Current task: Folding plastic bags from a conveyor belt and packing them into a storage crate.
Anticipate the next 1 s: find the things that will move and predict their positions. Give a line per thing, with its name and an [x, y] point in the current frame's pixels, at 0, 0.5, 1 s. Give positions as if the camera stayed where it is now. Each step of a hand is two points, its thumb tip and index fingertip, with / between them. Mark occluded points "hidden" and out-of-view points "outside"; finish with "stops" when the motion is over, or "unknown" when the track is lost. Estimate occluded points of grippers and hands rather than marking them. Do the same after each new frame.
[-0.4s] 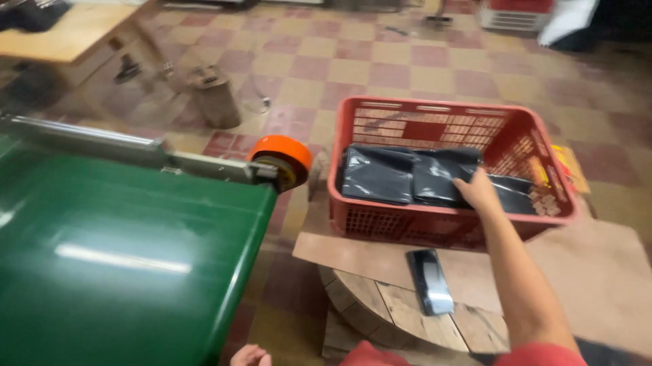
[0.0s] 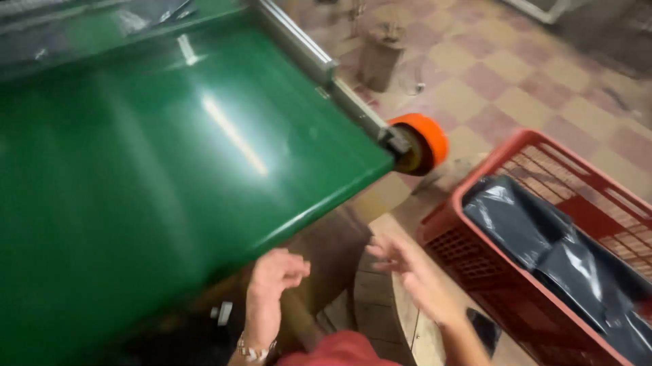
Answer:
left hand: [286, 273]/[302, 268] outside/[141, 284] outside/[27, 293]
right hand: [409, 278]/[386, 236] [307, 255]/[267, 226] [340, 254]/[335, 234]

